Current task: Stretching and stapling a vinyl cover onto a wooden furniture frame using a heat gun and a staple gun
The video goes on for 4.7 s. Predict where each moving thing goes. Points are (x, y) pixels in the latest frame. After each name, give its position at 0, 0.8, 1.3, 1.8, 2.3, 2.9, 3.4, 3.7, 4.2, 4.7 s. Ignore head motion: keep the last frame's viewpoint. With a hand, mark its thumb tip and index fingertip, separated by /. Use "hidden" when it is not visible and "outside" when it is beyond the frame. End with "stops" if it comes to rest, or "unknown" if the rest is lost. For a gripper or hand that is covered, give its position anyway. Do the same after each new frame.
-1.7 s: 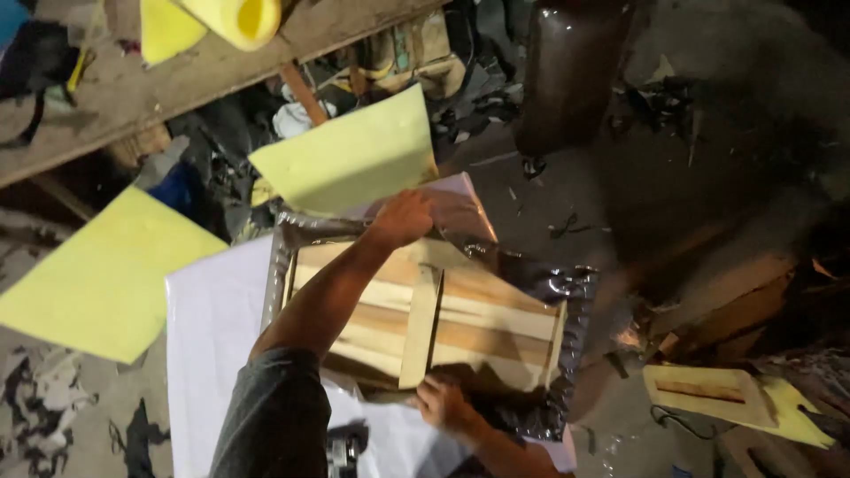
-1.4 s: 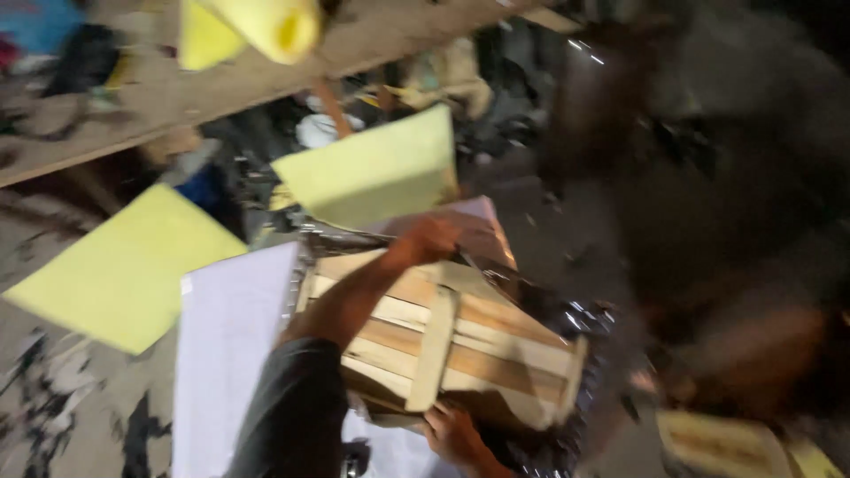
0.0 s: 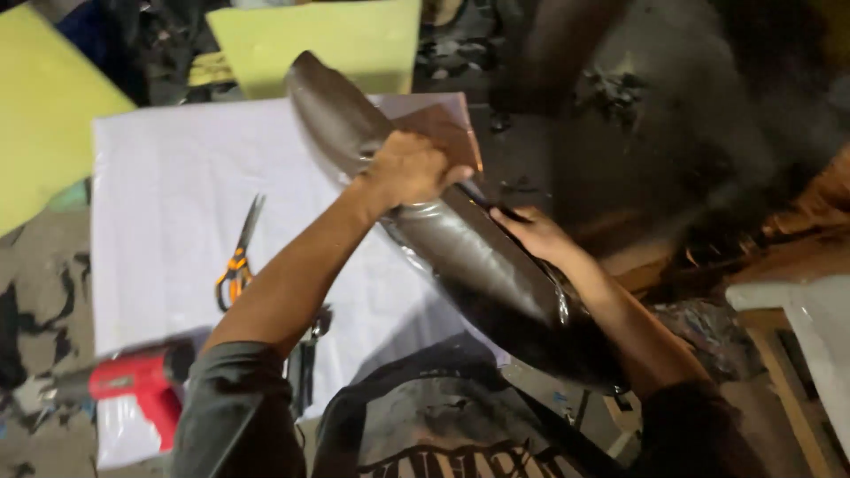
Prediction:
wooden seat frame with brown vinyl cover: (449, 232) (453, 224) (453, 225) (468, 220) (462, 225) (436, 242) (416, 262) (418, 265) (422, 273) (408, 278)
red heat gun: (130, 380) (130, 380) (130, 380) (130, 380) (130, 380) (130, 380) (130, 380) (136, 371) (53, 413) (211, 340)
black and silver staple gun: (305, 356) (305, 356) (305, 356) (305, 356) (305, 356) (272, 363) (263, 382) stops
left hand: (472, 173)/(437, 178) (453, 174)/(447, 166) (555, 308)/(573, 284) (475, 192)/(486, 154) (323, 308)/(278, 301) (313, 357)/(261, 345) (243, 372)/(194, 369) (202, 377)/(126, 388) (121, 424)/(106, 440) (187, 352)/(153, 324)
right hand: (484, 211)/(493, 227) (498, 213)/(526, 243) (496, 214)/(508, 231) (519, 211)/(525, 235) (510, 208)/(520, 229) (477, 229)/(494, 255) (450, 257)/(462, 273) (454, 253)/(481, 280) (446, 255)/(458, 259) (437, 268)/(456, 287)

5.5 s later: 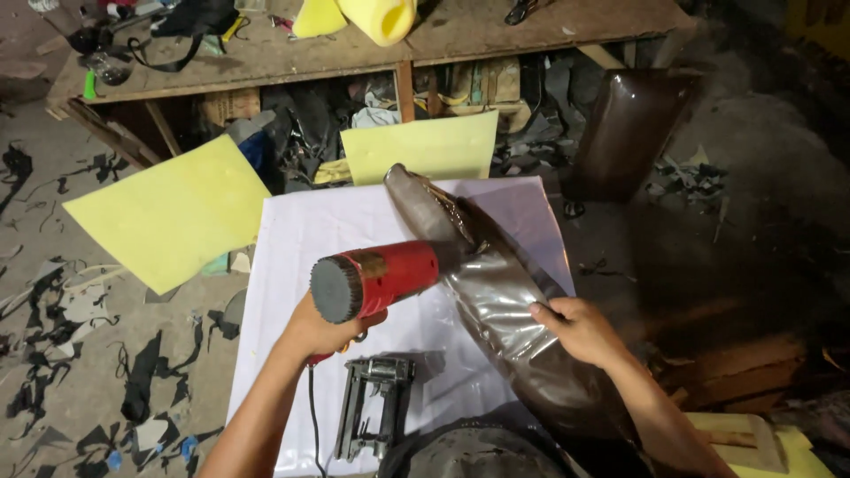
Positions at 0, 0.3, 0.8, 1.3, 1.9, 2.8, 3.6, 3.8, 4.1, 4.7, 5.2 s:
wooden seat frame with brown vinyl cover: (511, 319) (508, 314) (519, 314) (521, 313) (516, 314) (525, 311) (551, 288) (538, 288) (543, 284) (536, 280) (534, 289)
red heat gun: (382, 276) (386, 278) (390, 268) (393, 275) (393, 286) (371, 298) (430, 337) (429, 370) (460, 393) (497, 430) outside
left hand: (363, 311)/(351, 292) (367, 315)/(360, 297) (379, 326)/(373, 310) (390, 318)/(383, 299) (390, 332)/(383, 300) (376, 345)/(368, 321) (433, 377)/(420, 356) (429, 412)/(418, 395) (451, 432)/(442, 425) (486, 463)/(471, 467) outside
right hand: (537, 310)/(550, 332) (535, 311)/(547, 332) (540, 303)/(547, 313) (543, 297)/(550, 311) (535, 305)/(547, 321) (551, 293)/(561, 307) (581, 288)/(591, 286) (570, 297)/(589, 304) (574, 298)/(600, 305) (576, 286)/(617, 305) (561, 289)/(612, 300)

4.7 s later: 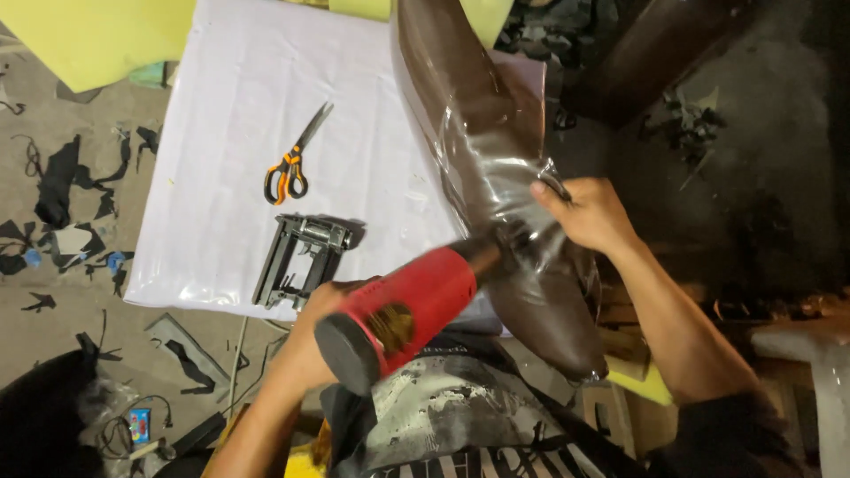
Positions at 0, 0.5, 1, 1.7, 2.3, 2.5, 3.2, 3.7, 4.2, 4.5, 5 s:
wooden seat frame with brown vinyl cover: (498, 173) (492, 180) (490, 188) (489, 191) (496, 189) (485, 185) (473, 194) (474, 196) (469, 200) stops
red heat gun: (405, 308) (470, 370) (487, 370) (430, 384) (420, 363) (416, 371) (429, 329) (371, 278) (340, 179) (333, 122) (339, 125)
left hand: (389, 334)/(373, 335) (430, 377)/(432, 367) (448, 396)/(445, 370) (419, 397)/(402, 397) (398, 386)/(385, 394) (396, 380)/(382, 386) (388, 364)/(385, 339) (342, 307)/(331, 287) (297, 227)/(294, 209) (306, 175)/(300, 146) (305, 171)/(307, 145)
right hand: (537, 188)/(570, 218) (520, 187)/(567, 212) (515, 191)/(570, 201) (527, 189)/(532, 194) (527, 178)/(555, 179) (519, 181)/(541, 213) (499, 196)/(533, 207) (504, 207)/(521, 224) (500, 213)/(503, 225) (499, 214)/(501, 225) (466, 179)/(485, 188)

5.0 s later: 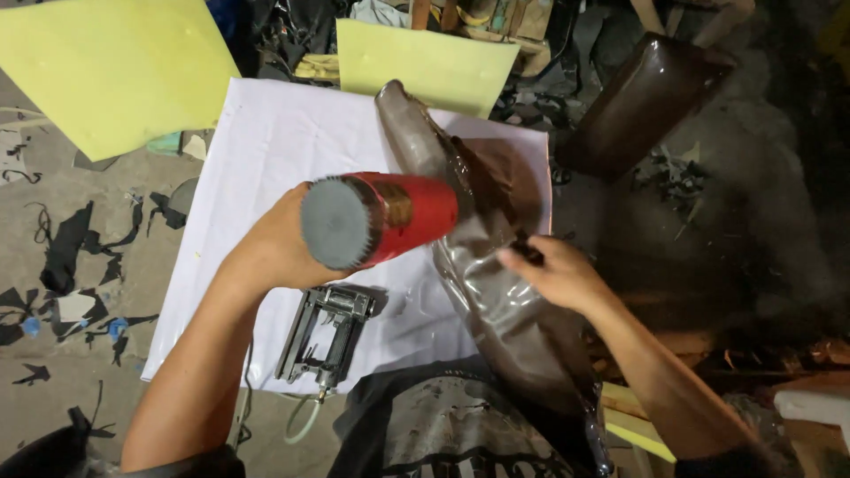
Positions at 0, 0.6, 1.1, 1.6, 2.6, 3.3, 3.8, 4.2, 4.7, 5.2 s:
wooden seat frame with brown vinyl cover: (498, 279) (498, 271) (522, 246) (528, 233) (524, 268) (513, 263) (497, 270) (498, 268) (510, 257) (503, 254)
red heat gun: (385, 216) (346, 234) (378, 275) (482, 425) (418, 265) (222, 272) (216, 283) stops
left hand: (354, 262)/(354, 234) (343, 289)/(336, 264) (380, 335)/(374, 324) (446, 429)/(431, 434) (383, 298)/(371, 296) (245, 295)/(210, 292) (240, 315)/(193, 295) (445, 232)/(456, 198) (534, 231)/(538, 223) (541, 220)/(530, 219)
right hand: (500, 258)/(514, 264) (515, 255)/(520, 261) (554, 233)/(558, 234) (567, 214)/(561, 224) (556, 229)/(557, 232) (557, 237)/(562, 247) (523, 257)/(557, 281) (525, 255)/(537, 284) (531, 260)/(558, 287) (538, 253)/(558, 284)

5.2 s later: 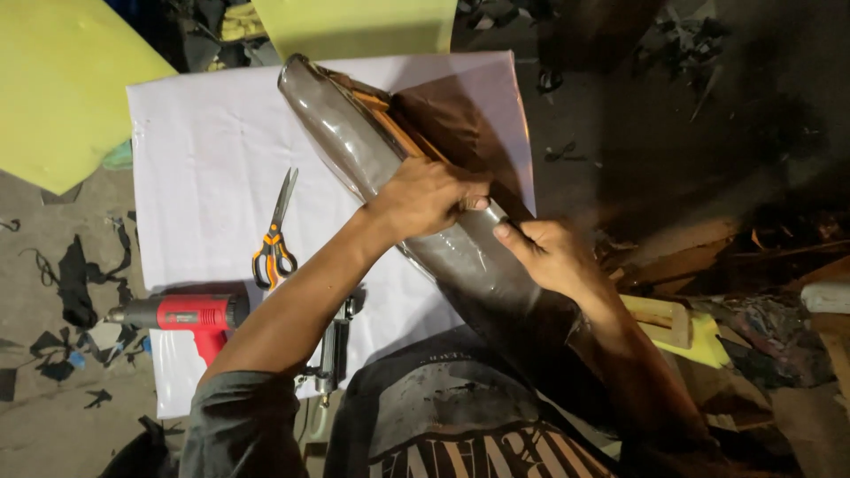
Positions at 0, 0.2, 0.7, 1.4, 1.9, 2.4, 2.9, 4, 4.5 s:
wooden seat frame with brown vinyl cover: (458, 246) (451, 232) (478, 233) (462, 248) (409, 254) (421, 263) (425, 267) (457, 245) (472, 197)
black and silver staple gun: (335, 339) (335, 339) (335, 339) (318, 339) (321, 403) (341, 377) (368, 398) (335, 331) (335, 331)
left hand: (488, 207)/(480, 200) (478, 202)/(478, 191) (484, 154)/(493, 131) (357, 342)/(307, 328) (337, 433)/(325, 428) (353, 424)/(337, 417) (370, 448)/(362, 422) (435, 204)/(417, 197) (460, 155)/(456, 147)
right hand: (501, 230)/(530, 260) (505, 219)/(529, 246) (509, 196)/(533, 221) (499, 227)/(515, 256) (384, 307)/(407, 319) (372, 318)/(386, 329) (376, 317)/(396, 330) (493, 228)/(531, 248) (512, 191)/(533, 198)

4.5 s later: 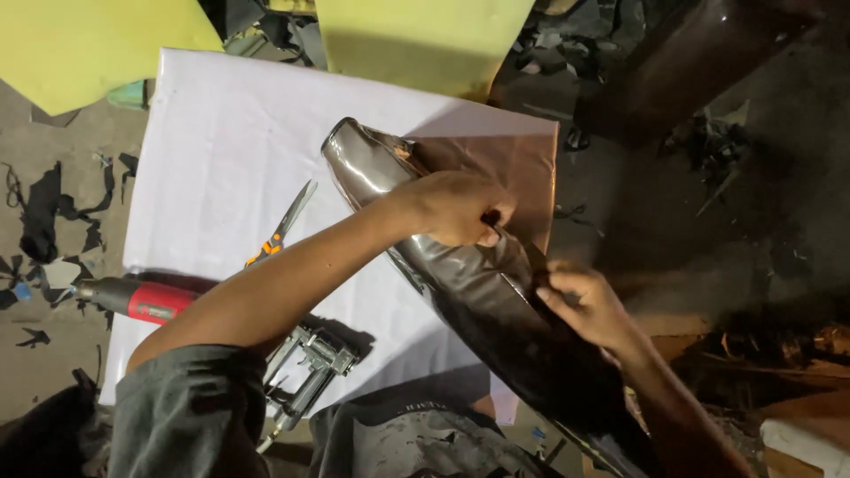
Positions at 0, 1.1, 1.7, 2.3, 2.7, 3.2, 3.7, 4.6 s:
wooden seat frame with brown vinyl cover: (494, 285) (490, 267) (494, 270) (486, 271) (481, 269) (460, 279) (440, 286) (443, 302)
black and silver staple gun: (308, 369) (308, 369) (308, 369) (308, 369) (308, 369) (308, 369) (303, 372) (290, 315)
left hand: (497, 247)/(493, 234) (502, 201)/(485, 191) (499, 222)/(490, 195) (507, 220)/(488, 200) (485, 176)/(471, 181) (335, 309)/(302, 294) (309, 408)/(287, 372) (284, 358)/(270, 369)
right hand: (534, 287)/(553, 299) (496, 216)/(510, 243) (505, 203)/(509, 216) (514, 224)/(512, 219) (492, 211)/(505, 215) (458, 232)/(474, 236) (370, 293)/(387, 308) (336, 307)/(353, 319)

